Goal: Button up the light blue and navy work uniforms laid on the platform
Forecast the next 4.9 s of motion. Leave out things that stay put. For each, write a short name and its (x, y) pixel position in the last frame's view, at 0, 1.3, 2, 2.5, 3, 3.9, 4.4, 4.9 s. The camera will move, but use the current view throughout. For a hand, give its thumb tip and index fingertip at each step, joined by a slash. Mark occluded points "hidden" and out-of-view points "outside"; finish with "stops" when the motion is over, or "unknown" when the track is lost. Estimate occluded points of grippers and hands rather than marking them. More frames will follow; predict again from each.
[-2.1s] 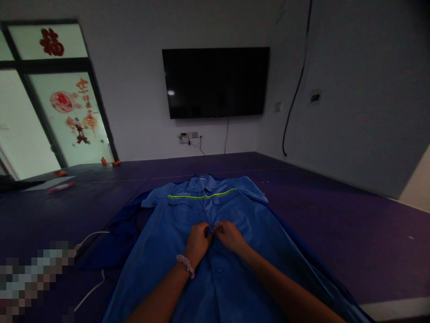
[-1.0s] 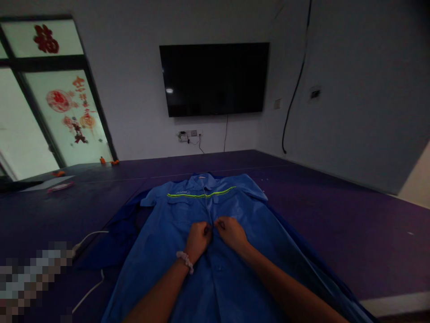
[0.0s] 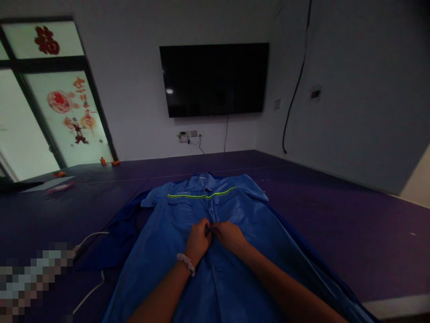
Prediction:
left hand: (210, 234)/(212, 232) (220, 251)/(210, 257) (215, 277)/(212, 277) (215, 273)/(212, 278) (217, 266)/(213, 273) (180, 200)/(177, 196) (171, 193)/(167, 194) (171, 189)/(170, 191)
right hand: (218, 231)/(212, 231) (222, 238)/(214, 225) (219, 285)/(219, 274) (221, 277)/(221, 276) (221, 272)/(221, 272) (225, 196)/(226, 191) (225, 194)/(225, 189) unknown

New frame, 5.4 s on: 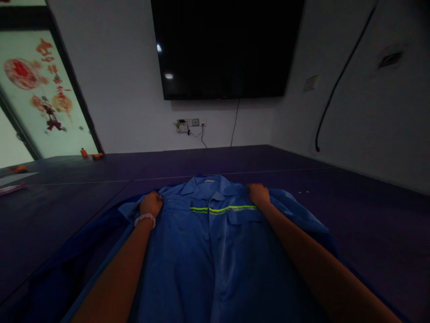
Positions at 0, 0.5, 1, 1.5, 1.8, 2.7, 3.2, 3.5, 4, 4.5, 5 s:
light blue work shirt with neon stripe: (218, 256) (214, 238) (212, 237) (209, 253) (213, 264) (216, 279) (215, 280) (216, 282) stops
left hand: (159, 198)/(159, 200) (159, 195)/(158, 196) (162, 196)/(158, 192) (190, 229)/(189, 233) (213, 259)/(212, 264) (213, 321)/outside (218, 316)/outside outside outside outside outside
right hand: (250, 191)/(246, 187) (244, 183)/(241, 183) (236, 185)/(230, 180) (224, 224)/(217, 225) (224, 267)/(214, 267) outside (227, 318)/(225, 319) (230, 320)/(226, 319) (231, 313)/(226, 318) (234, 313)/(226, 319) outside/(217, 319)

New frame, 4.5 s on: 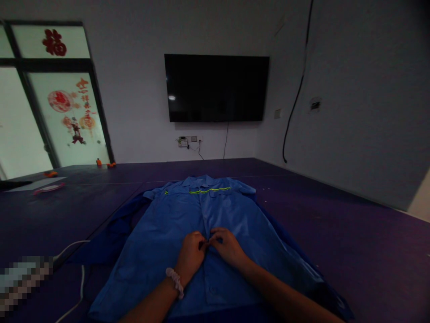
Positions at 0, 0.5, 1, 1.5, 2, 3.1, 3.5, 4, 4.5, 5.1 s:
left hand: (207, 243)/(209, 253) (209, 246)/(208, 249) (207, 247)/(204, 251) (204, 248)/(206, 254) (208, 246)/(208, 253) (212, 299)/(207, 298) (209, 270)/(203, 272) (209, 275)/(205, 279) (214, 295)/(208, 280) (218, 283)/(208, 288)
right hand: (212, 240)/(208, 243) (212, 246)/(203, 243) (211, 245)/(208, 243) (210, 244)/(209, 243) (213, 243)/(211, 242) (216, 301)/(217, 300) (209, 281)/(215, 277) (214, 284)/(219, 281) (214, 280)/(219, 284) (215, 275)/(219, 281)

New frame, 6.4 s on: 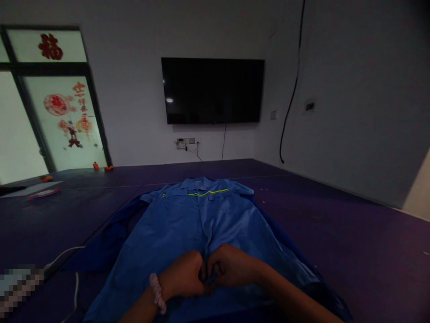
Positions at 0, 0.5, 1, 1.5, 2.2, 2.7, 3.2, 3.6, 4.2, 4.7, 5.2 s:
light blue work shirt with neon stripe: (205, 230) (205, 230) (205, 230) (205, 230) (205, 230) (204, 230) (203, 231) (204, 229) (199, 223) stops
left hand: (210, 292)/(199, 293) (210, 301)/(201, 291) (210, 293)/(200, 292) (208, 290)/(201, 289) (219, 280)/(203, 286) unknown
right hand: (215, 290)/(207, 279) (210, 294)/(204, 283) (213, 288)/(206, 282) (215, 283)/(214, 282) (214, 267)/(222, 273) (212, 268)/(214, 269) (215, 260)/(207, 259) (212, 216)/(205, 214) (202, 197)/(205, 199) (204, 199)/(204, 202) (198, 197)/(196, 198)

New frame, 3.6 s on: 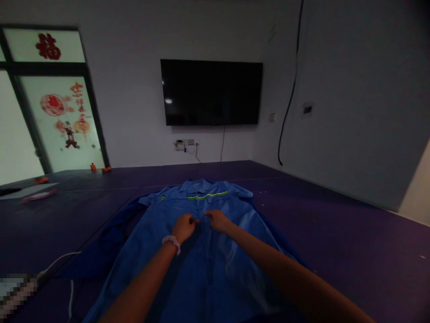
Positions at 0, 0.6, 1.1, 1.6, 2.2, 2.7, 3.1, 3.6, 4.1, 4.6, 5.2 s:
light blue work shirt with neon stripe: (203, 233) (198, 226) (199, 228) (197, 225) (198, 226) (198, 222) stops
left hand: (198, 221)/(195, 227) (192, 203)/(194, 199) (195, 199)/(196, 200) (194, 198)/(196, 198) stops
right hand: (211, 220)/(203, 218) (201, 200)/(203, 202) (202, 202)/(203, 205) (197, 200)/(195, 201) (199, 199)/(197, 201) (198, 196)/(196, 198) stops

